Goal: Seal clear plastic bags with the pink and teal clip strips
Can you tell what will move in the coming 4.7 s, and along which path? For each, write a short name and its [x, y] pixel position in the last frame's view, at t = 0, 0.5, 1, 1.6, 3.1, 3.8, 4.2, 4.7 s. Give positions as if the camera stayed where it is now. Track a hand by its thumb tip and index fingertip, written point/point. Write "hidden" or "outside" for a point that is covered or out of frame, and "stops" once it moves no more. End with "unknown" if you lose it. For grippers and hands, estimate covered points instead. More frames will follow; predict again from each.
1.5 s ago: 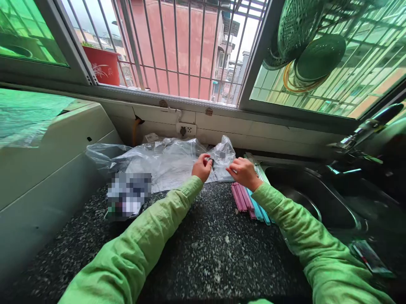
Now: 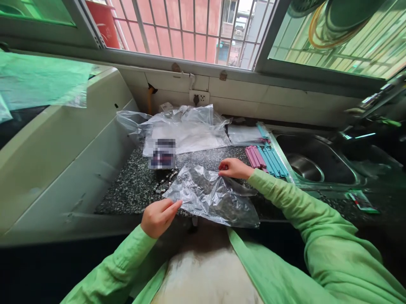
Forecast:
small clear plastic bag: [211, 195] [208, 194] [209, 193] [211, 193] [187, 186] [183, 190] [197, 186] [212, 186]
left hand: [176, 208]/[183, 203] [173, 213]/[179, 205] [227, 229]/[233, 225] [215, 227]/[220, 225] unknown
right hand: [220, 173]/[221, 171] [230, 171]/[231, 171] [246, 192]/[254, 197] [250, 185]/[252, 186] [214, 184]/[216, 186] [214, 190]/[218, 191] [228, 187]/[232, 189] [242, 190]/[245, 193]

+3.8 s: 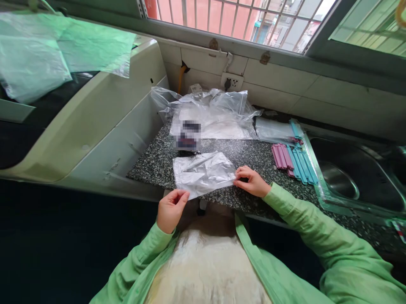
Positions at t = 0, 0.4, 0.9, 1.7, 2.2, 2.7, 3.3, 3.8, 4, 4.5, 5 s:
small clear plastic bag: [204, 174] [218, 174] [231, 177] [230, 178] [230, 179] [228, 180] [233, 183] [243, 192] [244, 192] [233, 193] [239, 195]
left hand: [188, 195]/[188, 197] [205, 194]/[204, 199] [213, 203]/[214, 205] [218, 203]/[215, 207] [215, 209]/[216, 199] [219, 210]/[221, 208] [233, 217]/[234, 213] [215, 198]/[219, 183] [223, 190]/[227, 184] [211, 195]/[214, 194] [221, 203]/[225, 196]
right hand: [233, 181]/[236, 183] [248, 182]/[250, 184] [262, 187]/[264, 191] [261, 187]/[265, 190] [260, 187]/[263, 189] [254, 182]/[255, 183] [247, 204]/[242, 202] [271, 200]/[263, 200] [271, 204]/[265, 203] [256, 196]/[252, 195] [262, 194]/[257, 194]

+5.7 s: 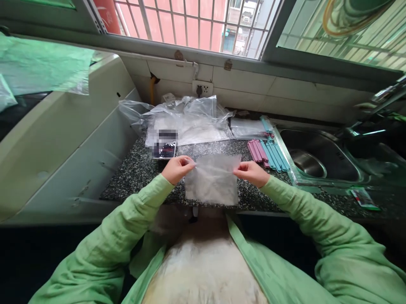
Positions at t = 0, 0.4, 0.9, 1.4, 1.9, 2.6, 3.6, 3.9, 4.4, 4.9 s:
small clear plastic bag: [213, 179] [214, 184] [215, 187] [212, 187] [211, 188] [210, 190] [206, 185] stops
left hand: [196, 165]/[194, 165] [190, 178]/[191, 178] [195, 185]/[197, 182] [196, 187]/[196, 187] [189, 179]/[191, 174] [189, 178]/[192, 170] [185, 177]/[187, 173] [184, 177]/[187, 173] [186, 184]/[193, 179] [187, 208]/[194, 197]
right hand: [232, 172]/[237, 175] [232, 178]/[237, 183] [229, 178]/[238, 184] [223, 168]/[232, 175] [199, 162]/[197, 160] [192, 163]/[193, 163] [213, 151]/[214, 154] [220, 161]/[222, 162] [219, 173]/[221, 174] [232, 180]/[232, 181]

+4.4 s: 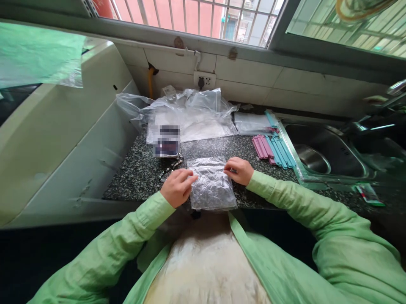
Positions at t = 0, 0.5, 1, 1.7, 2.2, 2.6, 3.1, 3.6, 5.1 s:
small clear plastic bag: [211, 183] [211, 183] [211, 188] [205, 172] [205, 175] [205, 175] [206, 175] [214, 171] [219, 158]
left hand: [190, 183]/[197, 177] [192, 207]/[199, 195] [191, 203]/[197, 202] [191, 171]/[187, 174] [188, 180]/[180, 160] [191, 188]/[194, 181] [196, 192]/[194, 186] [194, 181]/[197, 179] [202, 151]/[201, 158]
right hand: [224, 170]/[226, 171] [237, 178]/[237, 179] [233, 187]/[229, 183] [225, 180]/[228, 184] [226, 181]/[229, 184] [226, 182]/[228, 180] [226, 183]/[229, 184] [238, 170]/[238, 173] [238, 147]/[239, 152]

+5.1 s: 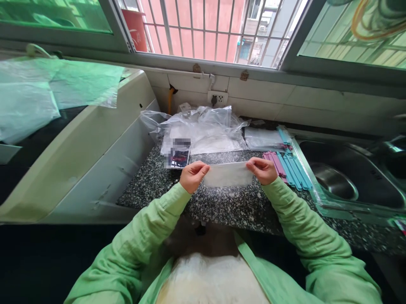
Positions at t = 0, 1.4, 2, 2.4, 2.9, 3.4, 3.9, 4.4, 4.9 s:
small clear plastic bag: [227, 174] [237, 183] [229, 185] [228, 186] [227, 187] [224, 188] [220, 189] [218, 192] [216, 193]
left hand: [211, 166]/[210, 172] [220, 185]/[211, 191] [221, 182]/[214, 185] [221, 183]/[211, 186] [219, 186]/[209, 189] [219, 183]/[210, 187] [221, 182]/[211, 186] [216, 185]/[208, 190] [219, 181]/[211, 186]
right hand: [247, 164]/[249, 169] [248, 164]/[250, 167] [239, 165]/[241, 167] [239, 165]/[241, 168] [235, 163]/[237, 167] [232, 164]/[235, 167] [230, 167]/[232, 170] [228, 168]/[231, 172] [226, 170]/[229, 173]

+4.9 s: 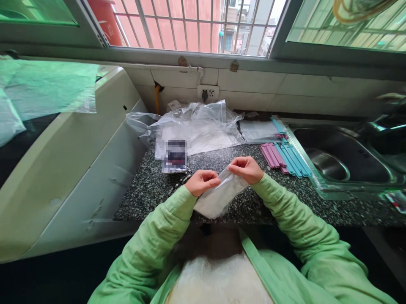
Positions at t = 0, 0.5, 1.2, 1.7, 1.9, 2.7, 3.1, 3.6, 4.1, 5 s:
small clear plastic bag: [221, 193] [220, 193] [219, 197] [218, 196] [217, 193] [219, 191] [218, 196] [216, 193] [217, 189] [215, 184]
left hand: [222, 180]/[214, 186] [223, 182]/[214, 188] [225, 180]/[216, 186] [223, 179]/[217, 185] [220, 176]/[215, 182] [216, 171]/[211, 178] [217, 169]/[211, 177] [213, 166]/[209, 174] [210, 164]/[207, 171] [208, 163]/[203, 170]
right hand: [228, 168]/[230, 171] [227, 169]/[230, 172] [224, 172]/[227, 173] [224, 171]/[224, 171] [225, 171]/[224, 173] [226, 171]/[228, 173] [223, 175]/[225, 177] [223, 173]/[225, 174] [224, 170]/[227, 173] [228, 166]/[229, 157]

